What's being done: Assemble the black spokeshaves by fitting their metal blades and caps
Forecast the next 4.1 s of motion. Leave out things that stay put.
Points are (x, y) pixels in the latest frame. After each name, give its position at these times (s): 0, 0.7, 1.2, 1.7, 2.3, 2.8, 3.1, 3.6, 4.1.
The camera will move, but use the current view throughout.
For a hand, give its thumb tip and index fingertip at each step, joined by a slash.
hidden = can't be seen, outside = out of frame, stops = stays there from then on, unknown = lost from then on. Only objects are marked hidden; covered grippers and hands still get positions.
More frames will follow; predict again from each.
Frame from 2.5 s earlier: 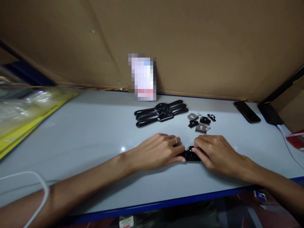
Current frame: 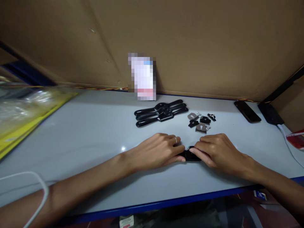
right hand: (192, 149)/(199, 155) (203, 159)/(197, 146) (207, 158)/(193, 154) (207, 158)/(190, 152) (207, 158)/(190, 152) (211, 151)/(206, 153) (211, 153)/(206, 156) (209, 154)/(205, 156) (207, 156)/(199, 153)

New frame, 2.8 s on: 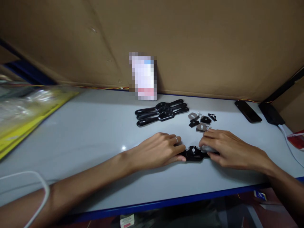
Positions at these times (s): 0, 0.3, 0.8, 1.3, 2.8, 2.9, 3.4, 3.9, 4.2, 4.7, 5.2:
left hand: (186, 158)/(176, 152) (186, 158)/(176, 153) (186, 158)/(177, 153) (186, 158)/(176, 153) (184, 157)/(186, 147) (185, 157)/(186, 147) (185, 157)/(186, 147) (184, 157)/(186, 146) (185, 157)/(186, 147) (185, 157)/(185, 147) (184, 156)/(180, 151)
right hand: (211, 151)/(206, 153) (212, 153)/(206, 156) (209, 154)/(206, 156) (207, 155)/(199, 152) (209, 152)/(199, 152) (209, 152)/(199, 152) (209, 152)/(200, 152) stops

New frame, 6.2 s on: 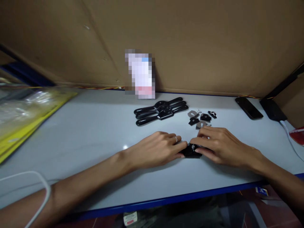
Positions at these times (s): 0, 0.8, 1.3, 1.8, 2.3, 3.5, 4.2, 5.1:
left hand: (183, 154)/(180, 148) (184, 154)/(180, 149) (184, 154)/(180, 149) (183, 154)/(180, 149) (183, 154)/(180, 149) (184, 155)/(185, 144) (184, 155)/(186, 144) (182, 154)/(179, 150)
right hand: (197, 147)/(193, 145) (197, 145)/(200, 150) (197, 149)/(199, 156) (198, 146)/(195, 147) (196, 147)/(198, 148) (206, 152)/(200, 148) stops

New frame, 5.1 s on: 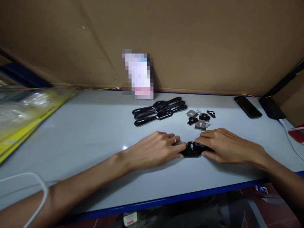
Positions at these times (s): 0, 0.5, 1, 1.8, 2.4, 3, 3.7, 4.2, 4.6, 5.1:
black spokeshave with silver screw: (192, 149) (192, 149) (192, 149) (192, 149) (190, 151) (190, 151) (190, 152) (190, 151) (191, 149) (190, 142)
left hand: (182, 153)/(178, 150) (183, 153)/(180, 146) (182, 154)/(184, 144) (184, 153)/(182, 146) (183, 153)/(181, 147) (182, 153)/(179, 149) (183, 153)/(178, 150) (183, 152)/(177, 150) (183, 153)/(175, 149) (182, 148)/(172, 143)
right hand: (206, 151)/(200, 149) (206, 150)/(200, 149) (206, 150)/(200, 149) (206, 151)/(202, 149) (196, 146)/(194, 145) (196, 143)/(198, 146) (192, 147)/(198, 146) (193, 146)/(196, 145) (205, 152)/(208, 147) (205, 143)/(205, 144)

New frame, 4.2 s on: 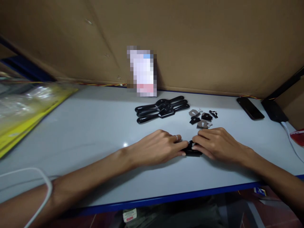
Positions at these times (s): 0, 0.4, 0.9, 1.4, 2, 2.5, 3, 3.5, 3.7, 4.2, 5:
black spokeshave with silver screw: (192, 150) (193, 148) (192, 141) (219, 102) (223, 105) stops
black spokeshave body: (166, 112) (166, 112) (166, 112) (168, 112) (168, 114) (177, 126) (187, 143) (188, 143) (192, 153) (193, 152) (192, 149)
black spokeshave cap: (195, 120) (195, 120) (195, 120) (195, 120) (195, 120) (195, 120) (195, 120) (195, 120) (195, 120) (196, 120) (191, 147)
left hand: (184, 151)/(178, 149) (185, 152)/(176, 148) (184, 147)/(174, 142) (165, 113)/(166, 117) (165, 118)/(170, 110) (173, 129)/(178, 124) (183, 149)/(188, 138) (183, 150)/(178, 145) (186, 157)/(180, 152) (188, 156)/(180, 151) (187, 154)/(178, 148)
right hand: (194, 145)/(197, 144) (206, 152)/(210, 147) (207, 143)/(206, 144) (227, 110)/(227, 111) (230, 111)/(230, 111) (228, 111)/(228, 111) (227, 108)/(225, 109) (206, 121)/(201, 115) (199, 121)/(193, 114) (198, 124)/(195, 118) (192, 143)/(196, 147)

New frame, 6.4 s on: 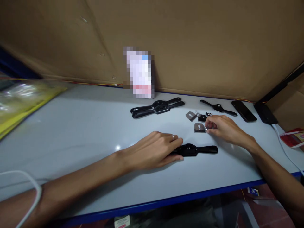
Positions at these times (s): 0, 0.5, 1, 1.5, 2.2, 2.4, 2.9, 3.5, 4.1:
slotted metal blade: (199, 128) (199, 128) (196, 131) (192, 139) (191, 142) stops
right hand: (209, 130)/(208, 129) (201, 132)/(199, 126) (198, 130)/(199, 130) (195, 136)/(193, 138) (195, 140)/(188, 144) (195, 140)/(188, 143) (195, 140)/(188, 144) (196, 140)/(188, 144) (213, 124)/(210, 127)

